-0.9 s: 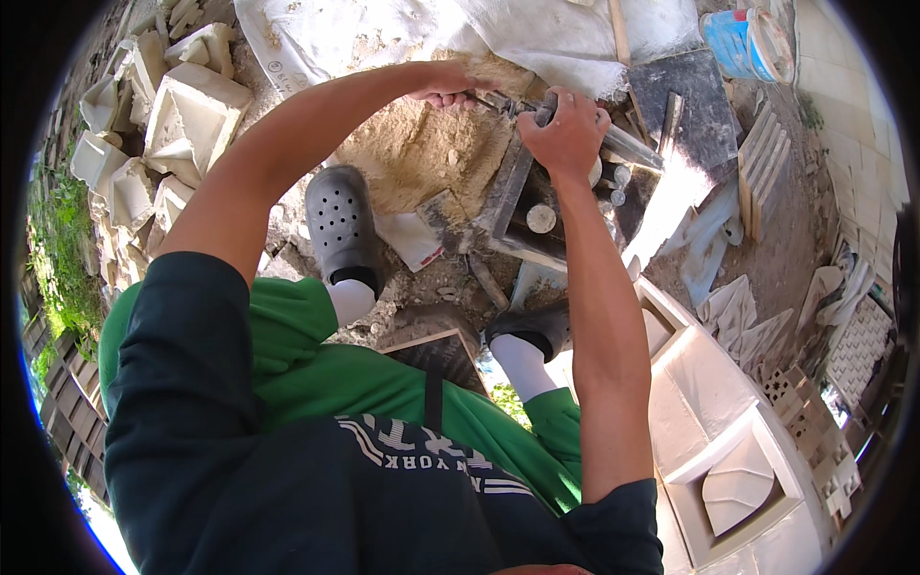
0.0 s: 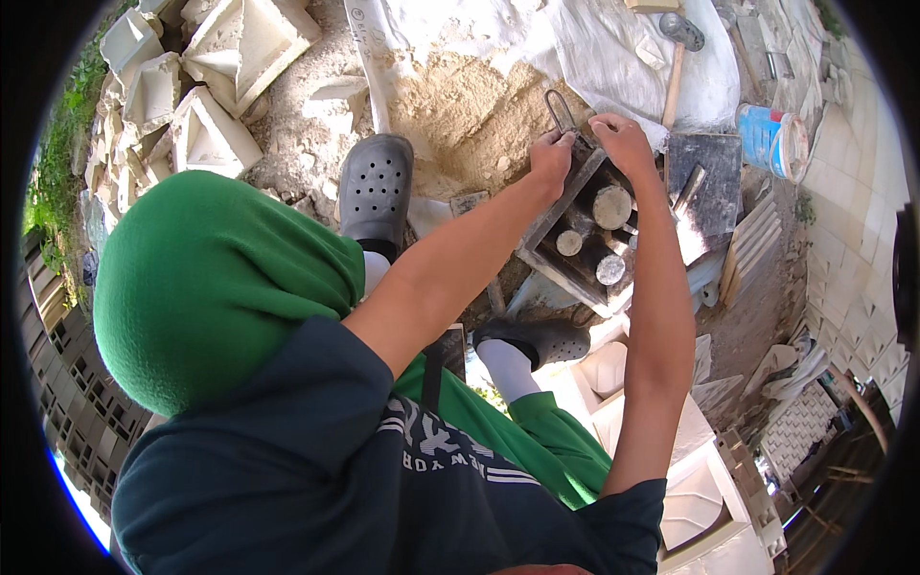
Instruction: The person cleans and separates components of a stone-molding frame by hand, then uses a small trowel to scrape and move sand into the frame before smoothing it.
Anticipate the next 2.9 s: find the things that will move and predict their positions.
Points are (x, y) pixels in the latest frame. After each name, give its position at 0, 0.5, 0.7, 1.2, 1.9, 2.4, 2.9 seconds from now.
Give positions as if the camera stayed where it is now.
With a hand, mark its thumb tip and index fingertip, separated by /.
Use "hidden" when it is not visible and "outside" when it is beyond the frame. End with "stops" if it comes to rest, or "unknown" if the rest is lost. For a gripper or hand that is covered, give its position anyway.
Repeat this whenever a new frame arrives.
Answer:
right hand: (602, 123)/(598, 121) (612, 140)/(616, 142) (610, 141)/(616, 141) (593, 131)/(602, 128) (564, 126)/(564, 108) (565, 132)/(568, 106) (575, 134)/(585, 115)

